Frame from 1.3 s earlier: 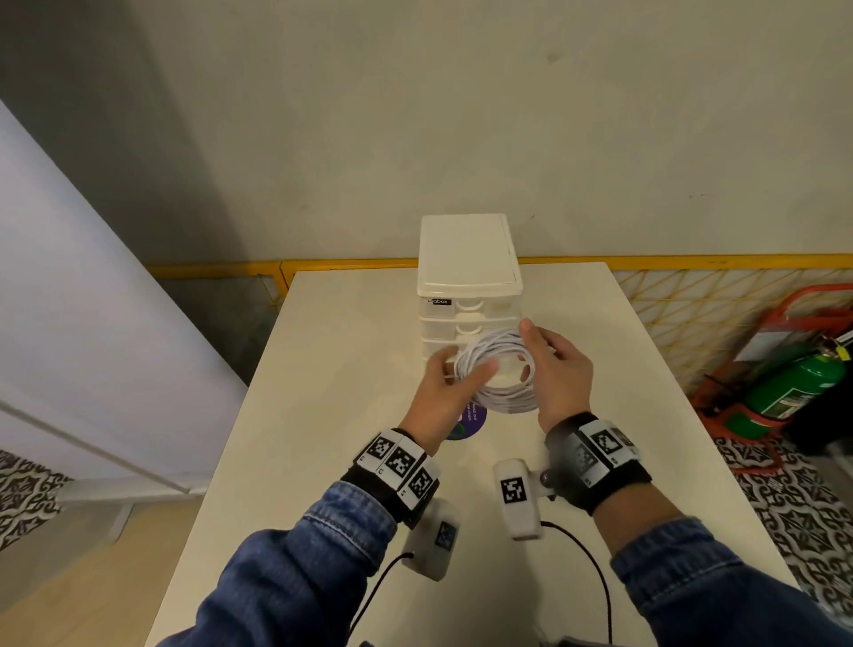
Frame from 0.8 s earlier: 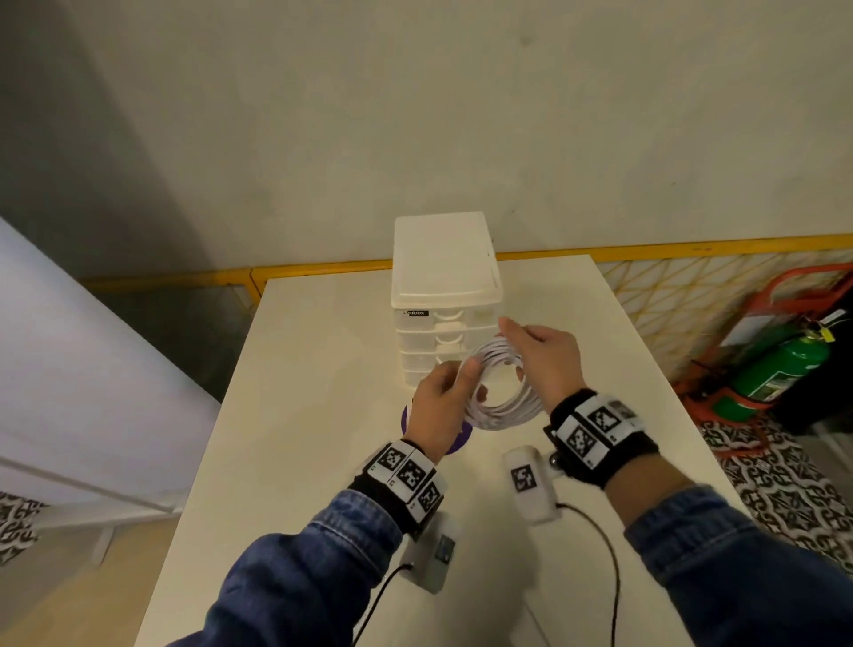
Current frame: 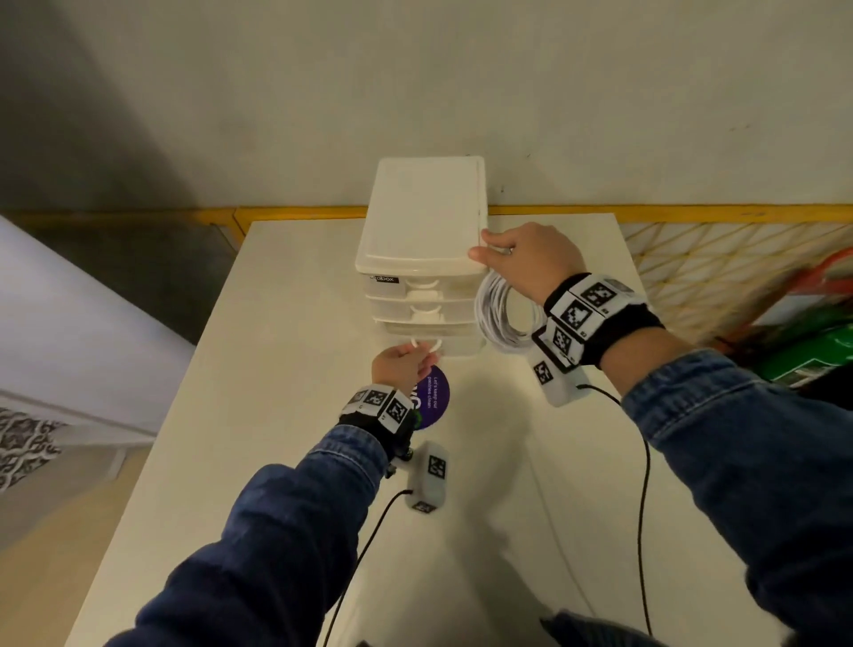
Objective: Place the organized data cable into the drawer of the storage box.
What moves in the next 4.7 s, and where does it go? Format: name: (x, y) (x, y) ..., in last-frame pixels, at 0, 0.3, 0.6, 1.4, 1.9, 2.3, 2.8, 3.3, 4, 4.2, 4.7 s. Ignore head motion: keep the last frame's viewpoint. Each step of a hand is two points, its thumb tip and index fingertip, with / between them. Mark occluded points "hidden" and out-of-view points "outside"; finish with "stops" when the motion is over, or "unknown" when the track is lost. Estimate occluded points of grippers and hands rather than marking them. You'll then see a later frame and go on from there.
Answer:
coiled white data cable: (507, 311) (496, 314) (492, 313) (414, 355) (409, 362) (413, 372) (414, 371) (430, 373) (418, 367) stops
clear plastic drawer: (428, 339) (427, 363) (423, 375) (399, 375) (399, 375) (399, 375) (399, 375) (399, 375) (399, 375) (399, 375) (410, 374)
left hand: (429, 347)/(426, 352) (425, 403)/(422, 406) (425, 425)/(417, 426) (352, 220)/(336, 230) (392, 242)/(370, 251) (393, 246)/(370, 256) (352, 286)/(344, 292) (422, 384)/(416, 342) (426, 384)/(408, 336) (429, 383)/(406, 336) (408, 369)/(408, 336)
right hand: (471, 247)/(481, 234) (474, 248)/(483, 236) (476, 248)/(484, 235) (430, 290)/(434, 315) (448, 310)/(438, 339) (444, 328)/(443, 338) (447, 340)/(437, 324) (466, 349)/(449, 338) (425, 380)/(434, 327) (432, 378)/(439, 335) (398, 429)/(429, 346)

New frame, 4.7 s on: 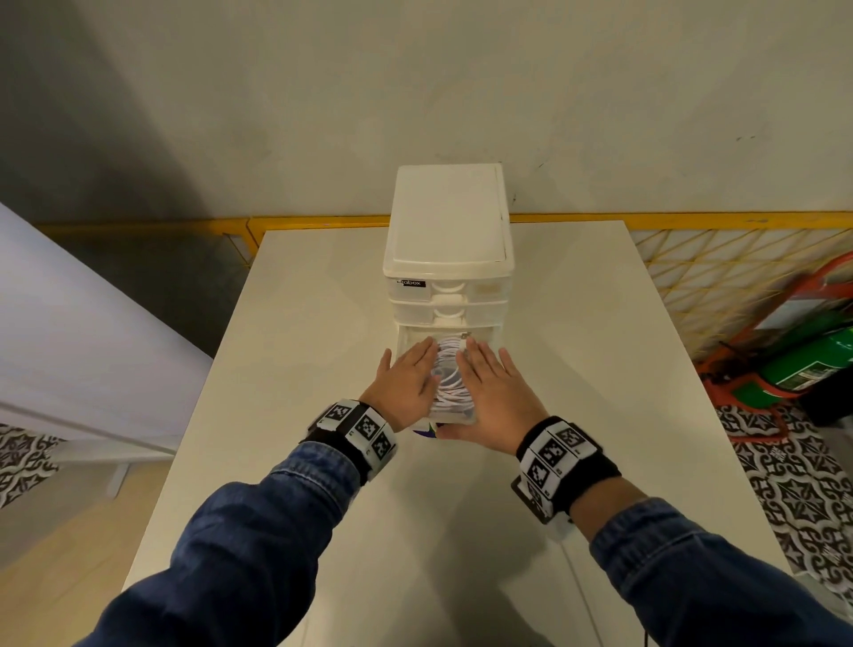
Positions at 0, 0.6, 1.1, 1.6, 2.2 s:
coiled white data cable: (450, 375) (441, 374) (443, 353) (443, 343) (450, 336)
clear plastic drawer: (450, 378) (444, 377) (446, 357) (444, 347) (448, 340)
left hand: (438, 374)/(436, 341) (419, 232)/(394, 234) (425, 241)/(403, 235) (427, 243)/(404, 238) (426, 247)/(408, 241)
right hand: (433, 433)/(458, 350) (440, 424)/(458, 353) (443, 383)/(461, 334) (452, 376)/(468, 348) (466, 357)/(475, 349)

